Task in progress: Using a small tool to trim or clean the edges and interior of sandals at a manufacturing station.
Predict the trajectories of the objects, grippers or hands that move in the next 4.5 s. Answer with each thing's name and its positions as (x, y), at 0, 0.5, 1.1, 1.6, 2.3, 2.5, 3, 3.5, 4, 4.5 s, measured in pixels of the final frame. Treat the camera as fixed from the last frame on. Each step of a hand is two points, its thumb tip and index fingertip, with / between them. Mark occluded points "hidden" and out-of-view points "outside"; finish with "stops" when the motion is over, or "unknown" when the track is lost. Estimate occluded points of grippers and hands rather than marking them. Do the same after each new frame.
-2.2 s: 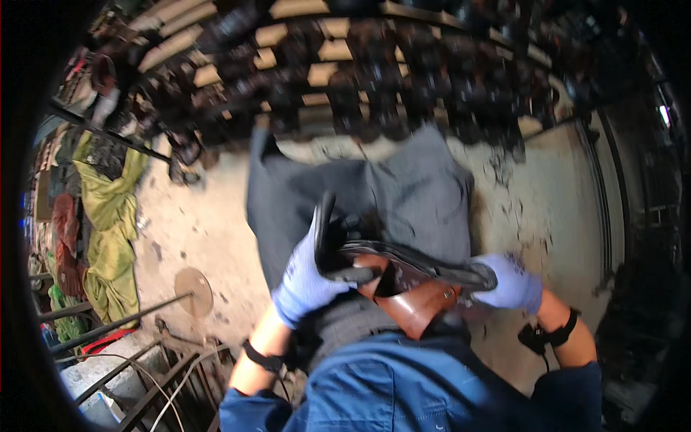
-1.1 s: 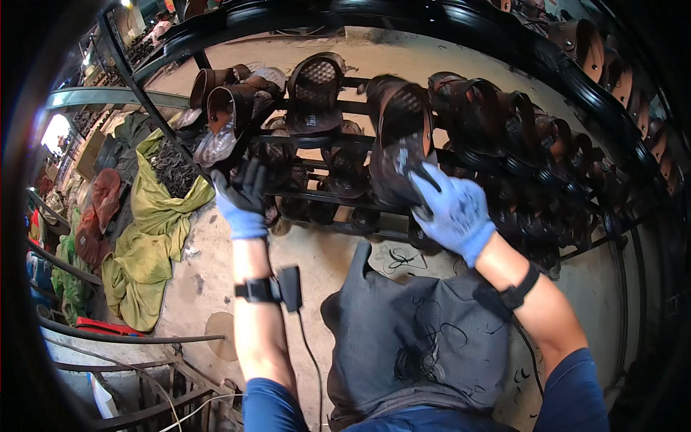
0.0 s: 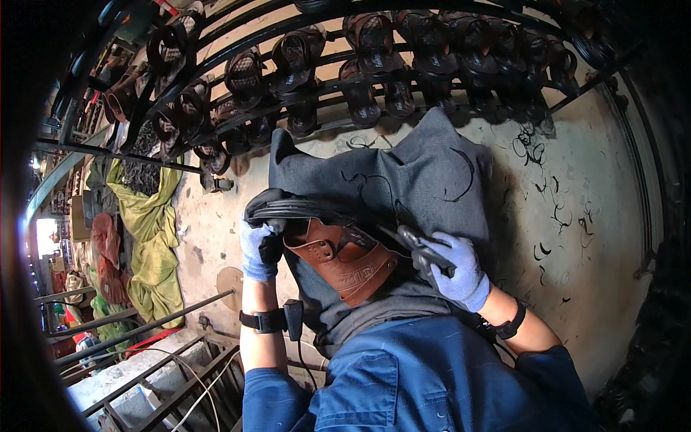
brown sandal with black sole: (345, 246) (346, 240) (337, 239) (342, 239) (372, 240) (402, 246) (441, 252) (468, 260) (490, 267) (497, 269)
black-handled scissors: (419, 248) (401, 231) (367, 207) (375, 208) (436, 206) (466, 207) (500, 216) (524, 239) (537, 252) (539, 252)
left hand: (280, 218)/(274, 194) (294, 211)/(290, 197) (301, 215)/(302, 195) (305, 213)/(304, 194) (362, 219)/(367, 182) (400, 214)/(404, 171) (436, 234)/(443, 181) (460, 238)/(465, 179) (483, 251)/(499, 189) (489, 250)/(504, 188)
right hand: (421, 262)/(413, 242) (405, 240)/(390, 222) (385, 221)/(359, 202) (393, 222)/(369, 203) (469, 228)/(437, 201) (500, 229)/(468, 204) (520, 241)/(493, 216) (544, 264)/(524, 237) (555, 276)/(536, 254) (558, 273)/(545, 254)

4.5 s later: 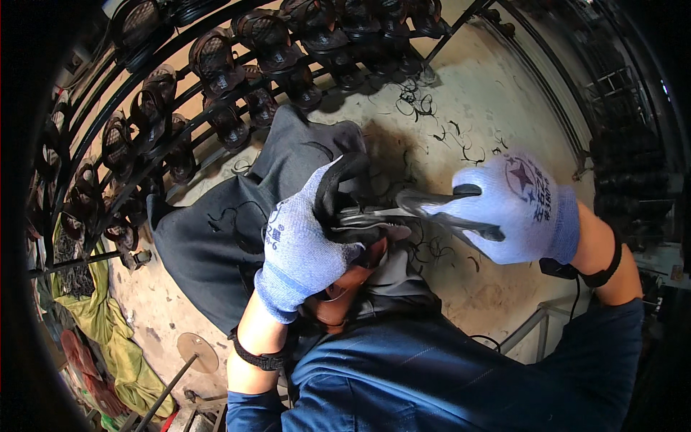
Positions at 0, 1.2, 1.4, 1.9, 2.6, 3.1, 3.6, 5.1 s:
brown sandal with black sole: (356, 262) (357, 283) (355, 287) (362, 294) (360, 298) (342, 296) (322, 296) (229, 272)
black-handled scissors: (426, 213) (445, 260) (441, 274) (430, 273) (411, 264) (389, 264) (330, 266) (268, 239)
left hand: (366, 233)/(355, 160) (346, 278)/(346, 220) (340, 291)/(354, 231) (363, 284)/(366, 260) (361, 286)/(352, 233) (314, 314)/(291, 259) (254, 312)/(239, 271) (184, 247)/(175, 208)
right hand: (462, 226)/(434, 213) (468, 277)/(448, 258) (456, 289)/(442, 273) (444, 292)/(433, 278) (435, 275)/(433, 265) (409, 268)/(406, 263) (356, 267)/(338, 263) (281, 249)/(260, 236)

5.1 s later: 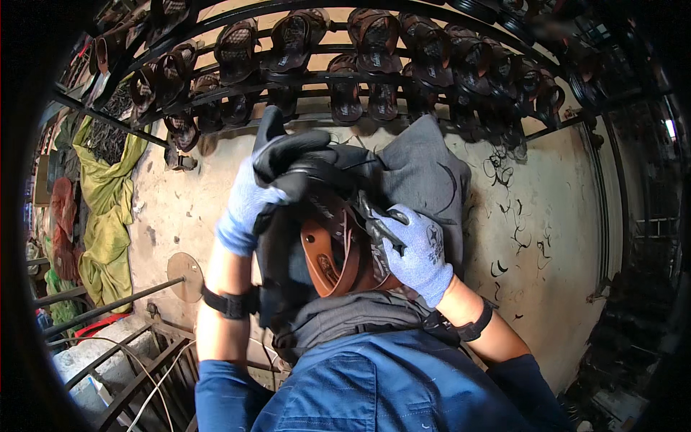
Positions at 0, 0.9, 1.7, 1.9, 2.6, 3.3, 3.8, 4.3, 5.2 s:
black-handled scissors: (378, 221) (367, 185) (351, 165) (351, 170) (360, 168) (407, 260) (397, 255) (389, 252) (383, 236)
left hand: (307, 182)/(310, 140) (314, 191)/(304, 148) (319, 187)/(311, 144) (309, 197)/(299, 151) (308, 194)/(293, 140) (295, 201)/(281, 140) (287, 200)/(285, 143) (276, 194)/(270, 138) (296, 194)/(297, 135)
right hand: (384, 237)/(373, 215) (379, 201)/(355, 179) (372, 171)/(345, 161) (378, 185)/(345, 170) (368, 188)/(355, 152) (407, 269)/(398, 255) (399, 267)/(389, 252) (394, 266)/(382, 251) (385, 248)/(367, 222)

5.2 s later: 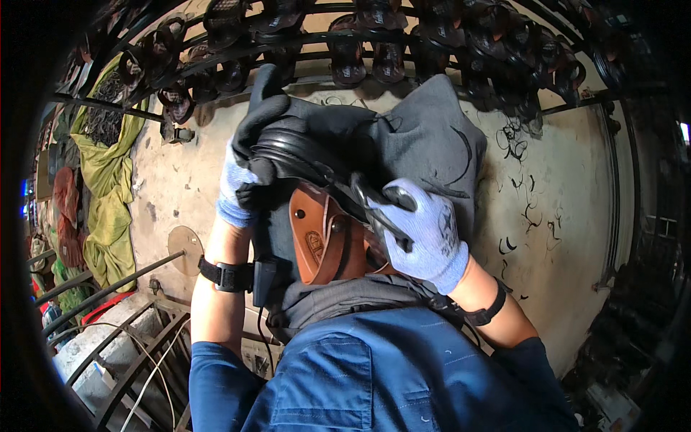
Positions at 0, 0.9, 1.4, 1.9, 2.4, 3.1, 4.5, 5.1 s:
brown sandal with black sole: (326, 214) (317, 203) (317, 203) (396, 191) (466, 242) (457, 249) (444, 277) (397, 272)
black-handled scissors: (378, 213) (346, 137) (317, 130) (531, 178) (496, 278) (503, 258) (507, 274) (412, 252)
left hand: (273, 168)/(283, 102) (310, 166)/(305, 107) (309, 165)/(301, 117) (455, 141)/(487, 112) (478, 220)/(479, 212) (463, 242)/(477, 218) (464, 270)/(481, 233) (367, 264)/(373, 193)
right hand: (381, 226)/(360, 197) (379, 147)/(346, 136) (352, 130)/(322, 122) (529, 190)/(517, 153) (490, 284)/(496, 266) (503, 269)/(500, 245) (516, 288)/(502, 268) (428, 278)/(425, 262)

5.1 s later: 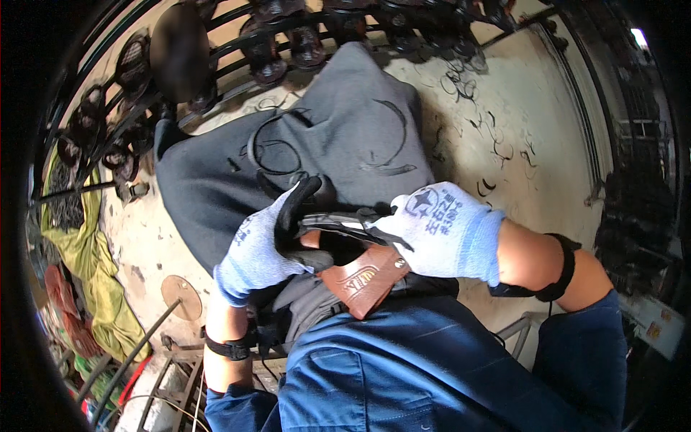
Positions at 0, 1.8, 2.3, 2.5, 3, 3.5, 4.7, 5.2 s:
brown sandal with black sole: hidden (213, 62) (251, 247) (246, 252) (247, 235) (205, 243) (238, 237) (234, 233)
black-handled scissors: (373, 228) (355, 118) (321, 196) (330, 224) (318, 200) (324, 203) (337, 205) (306, 205)
left hand: (328, 256)/(310, 181) (171, 76)/(180, 58) (201, 204)/(195, 185) (195, 204)/(196, 191) (210, 208)/(205, 186) (179, 215)/(167, 151) (204, 217)/(192, 183) (208, 208)/(198, 176)
right hand: (398, 251)/(391, 234) (392, 152)/(346, 134) (342, 216)/(313, 181) (340, 236)/(317, 217) (330, 218)/(302, 199) (337, 222)/(310, 202) (346, 221)/(326, 199) (320, 227)/(290, 204)

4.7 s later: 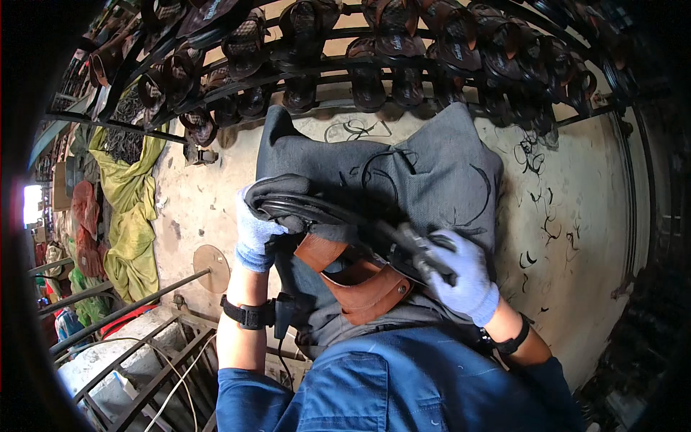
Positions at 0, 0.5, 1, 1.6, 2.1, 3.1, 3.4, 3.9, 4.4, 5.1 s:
brown sandal with black sole: (348, 254) (348, 250) (344, 243) (345, 237) (363, 249) (472, 287) (474, 299) (480, 299) (483, 305) (448, 304)
black-handled scissors: (419, 248) (397, 242) (353, 197) (381, 178) (421, 195) (545, 276) (524, 280) (546, 245) (522, 287) (500, 285)
left hand: (302, 220)/(287, 182) (311, 215)/(299, 179) (317, 207)/(309, 171) (336, 201)/(332, 159) (353, 226)/(340, 174) (495, 261)/(513, 209) (493, 283)/(521, 211) (494, 283)/(494, 179) (496, 296)/(515, 206) (418, 279)/(478, 227)
right hand: (421, 263)/(412, 241) (401, 263)/(385, 237) (380, 217)/(350, 192) (419, 196)/(368, 173) (472, 219)/(427, 191) (555, 293)/(543, 267) (541, 308)/(531, 280) (547, 279)/(538, 252) (537, 320)/(525, 295) (516, 312)/(510, 289)

